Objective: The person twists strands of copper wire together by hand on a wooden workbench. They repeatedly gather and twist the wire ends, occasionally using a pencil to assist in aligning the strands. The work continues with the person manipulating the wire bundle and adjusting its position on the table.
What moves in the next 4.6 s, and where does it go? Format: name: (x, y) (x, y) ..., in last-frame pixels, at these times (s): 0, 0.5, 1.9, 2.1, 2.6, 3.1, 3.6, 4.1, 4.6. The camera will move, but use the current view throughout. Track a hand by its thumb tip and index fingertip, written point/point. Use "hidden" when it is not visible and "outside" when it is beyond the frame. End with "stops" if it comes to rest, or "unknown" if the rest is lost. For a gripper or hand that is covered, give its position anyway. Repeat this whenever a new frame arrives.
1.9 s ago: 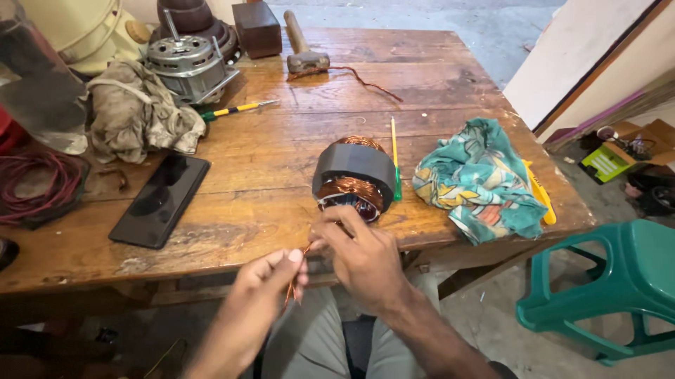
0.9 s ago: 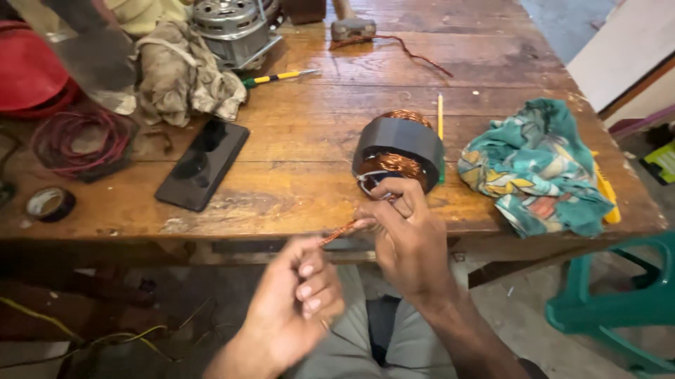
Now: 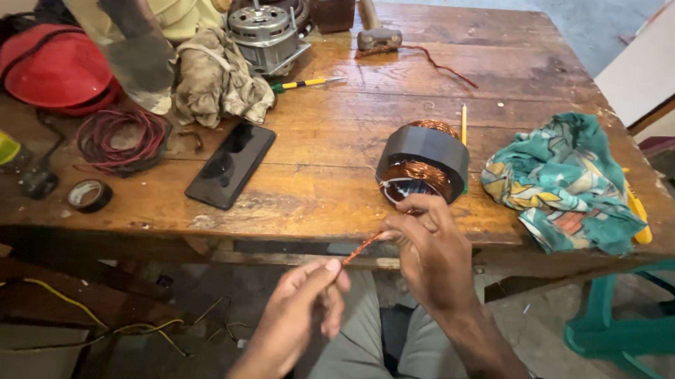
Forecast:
twisted copper wire bundle: (359, 251) hidden (378, 254) (365, 250) (371, 243) (372, 248) (359, 234) (366, 216) (366, 216)
teal patterned cloth: (561, 183) (561, 183) (561, 183) (561, 183) (561, 183) (561, 183) (561, 183) (561, 183) (552, 164)
left hand: (339, 279)/(331, 252) (386, 254)/(415, 224) (368, 296)/(379, 302) (375, 303)/(382, 296) (379, 275)/(386, 281) (335, 269)/(338, 266) (418, 358)/(422, 349) (405, 327)/(412, 297) (443, 222)/(436, 198)
right hand: (404, 237)/(387, 223) (403, 245)/(398, 229) (433, 220)/(432, 204) (435, 228)/(432, 210) (445, 219)/(444, 203) (436, 232)/(429, 220) (428, 227)/(426, 212) (515, 245)/(525, 240) (547, 176)/(558, 162)

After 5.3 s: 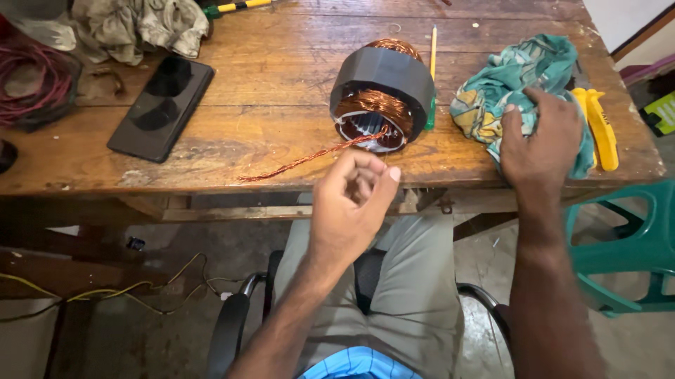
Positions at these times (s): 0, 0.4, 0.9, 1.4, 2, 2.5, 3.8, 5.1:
twisted copper wire bundle: (314, 156) (314, 156) (322, 156) (319, 167) (305, 150) (296, 150) (307, 182) (312, 191)
teal patterned cloth: (519, 97) (526, 101) (528, 105) (529, 98) (540, 106) (540, 105) (523, 106) (523, 106)
left hand: (396, 174)/(387, 169) (353, 266)/(350, 249) (264, 207)/(259, 188) (280, 217)/(292, 219) (228, 211)/(236, 194) (216, 188)/(216, 183) (227, 240)/(249, 244) (352, 288)/(359, 264)
right hand: (513, 114)/(527, 95) (520, 118)/(534, 100) (521, 124)/(539, 104) (520, 119)/(538, 99) (528, 124)/(548, 106) (526, 122)/(547, 104) (330, 148)/(322, 138) (382, 149)/(358, 135)

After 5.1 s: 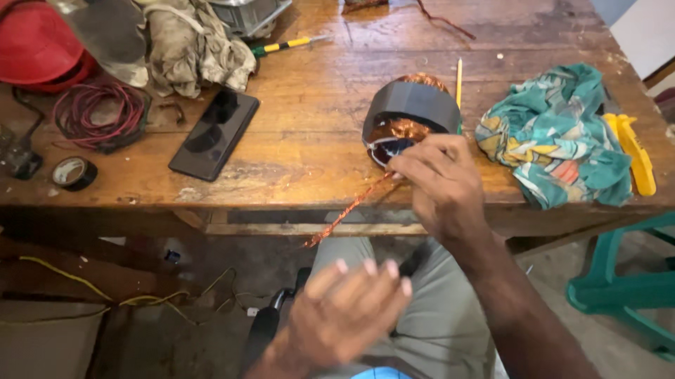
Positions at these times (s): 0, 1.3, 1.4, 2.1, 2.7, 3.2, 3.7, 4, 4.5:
twisted copper wire bundle: (349, 210) (357, 194) (352, 192) (354, 192) (348, 182) (353, 185) (375, 201) (375, 201) (390, 209)
teal patterned cloth: (555, 137) (555, 137) (555, 137) (555, 137) (555, 137) (555, 137) (555, 137) (534, 122) (553, 130)
left hand: (390, 291)/(397, 270) (333, 220)/(329, 209) (324, 205)/(342, 211) (315, 216)/(330, 202) (339, 237)/(361, 214) (321, 207)/(320, 198) (394, 321)/(397, 284) (422, 271)/(421, 236) (455, 195)/(440, 166)
right hand: (415, 174)/(395, 163) (404, 170)/(385, 166) (403, 167)/(384, 165) (412, 178)/(391, 165) (413, 182)/(395, 174) (408, 169)/(388, 164) (473, 161)/(474, 151) (538, 133)/(549, 116) (549, 142)/(562, 126)

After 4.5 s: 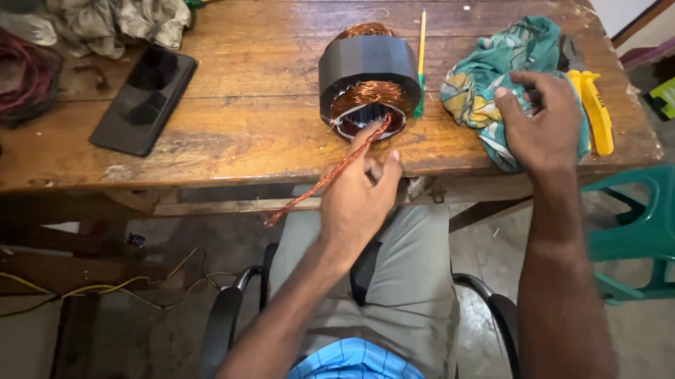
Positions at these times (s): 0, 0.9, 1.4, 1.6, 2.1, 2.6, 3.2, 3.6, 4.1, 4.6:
twisted copper wire bundle: (332, 176) (337, 175) (339, 175) (339, 175) (329, 169) (337, 157) (378, 181) (370, 174) (376, 180) (362, 172)
teal patterned cloth: (506, 84) (514, 85) (519, 84) (521, 84) (514, 88) stops
left hand: (397, 156)/(381, 123) (396, 157)/(387, 138) (395, 150)/(390, 136) (394, 156)/(388, 144) (417, 210)/(410, 197) (333, 244)/(321, 204) (334, 168)/(358, 147) (353, 129)/(365, 122) (365, 157)/(373, 148) (353, 159)/(382, 145)
right hand: (501, 97)/(514, 80) (510, 99)/(524, 82) (511, 95)/(528, 80) (516, 96)/(530, 77) (440, 140)/(438, 119) (417, 193)/(424, 170) (330, 232)/(326, 211) (341, 225)/(357, 192) (364, 232)/(384, 189) (355, 218)/(365, 183)

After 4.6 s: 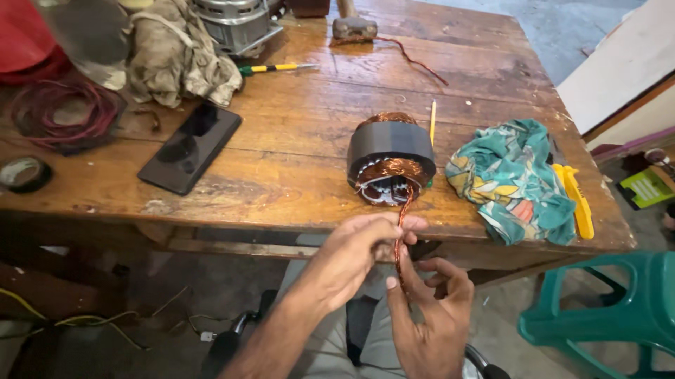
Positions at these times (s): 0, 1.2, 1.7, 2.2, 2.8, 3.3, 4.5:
twisted copper wire bundle: (399, 244) (411, 262) (410, 265) (405, 223) (412, 262) (416, 270) (405, 244)
left hand: (395, 234)/(418, 225) (403, 306)/(402, 288) (397, 272)/(388, 238) (399, 248)/(396, 218) (408, 256)/(420, 238) (428, 271)/(438, 258) (403, 269)/(406, 248)
right hand: (391, 284)/(404, 255) (409, 307)/(415, 280) (406, 310)/(411, 291) (417, 307)/(412, 285) (414, 312)/(428, 295) (428, 306)/(429, 281) (416, 289)/(414, 275)

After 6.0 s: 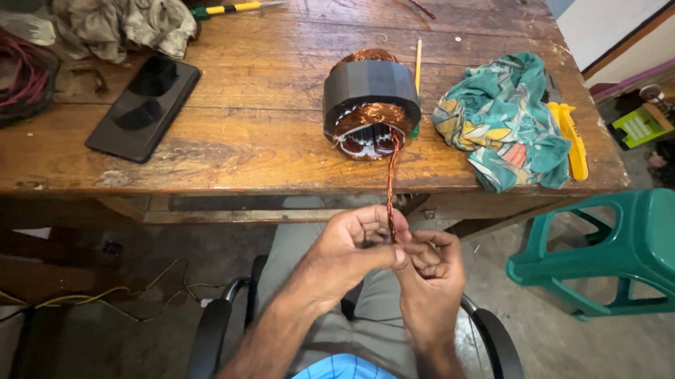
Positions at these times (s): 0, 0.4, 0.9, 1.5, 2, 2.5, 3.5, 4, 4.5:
left hand: (404, 254)/(406, 234) (380, 219)/(393, 215) (384, 232)/(389, 226) (395, 250)/(405, 220) (386, 238)/(382, 222) (375, 235)/(379, 231) (390, 243)/(395, 240) (382, 237)/(391, 232) (400, 243)/(408, 231)
right hand: (395, 252)/(415, 235) (392, 246)/(414, 223) (386, 255)/(393, 240) (384, 261)/(406, 251) (385, 262)/(405, 248) (381, 260)/(387, 252) (396, 276)/(397, 266) (388, 270)/(387, 261) (409, 272)/(399, 269)

